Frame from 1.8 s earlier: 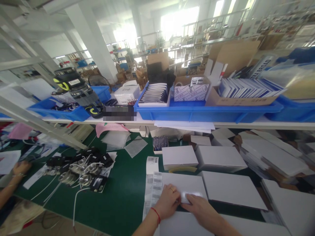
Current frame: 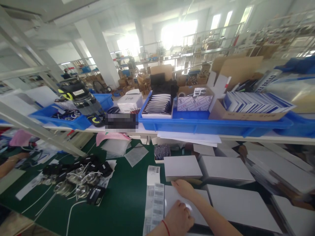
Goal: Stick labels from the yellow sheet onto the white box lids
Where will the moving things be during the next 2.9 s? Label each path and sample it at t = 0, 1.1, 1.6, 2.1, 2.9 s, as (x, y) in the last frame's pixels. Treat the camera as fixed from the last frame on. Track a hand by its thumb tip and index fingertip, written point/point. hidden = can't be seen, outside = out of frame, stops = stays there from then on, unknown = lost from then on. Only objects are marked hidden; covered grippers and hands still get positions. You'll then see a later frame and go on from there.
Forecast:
right hand: (172, 180)/(174, 189) outside/(233, 235) unknown

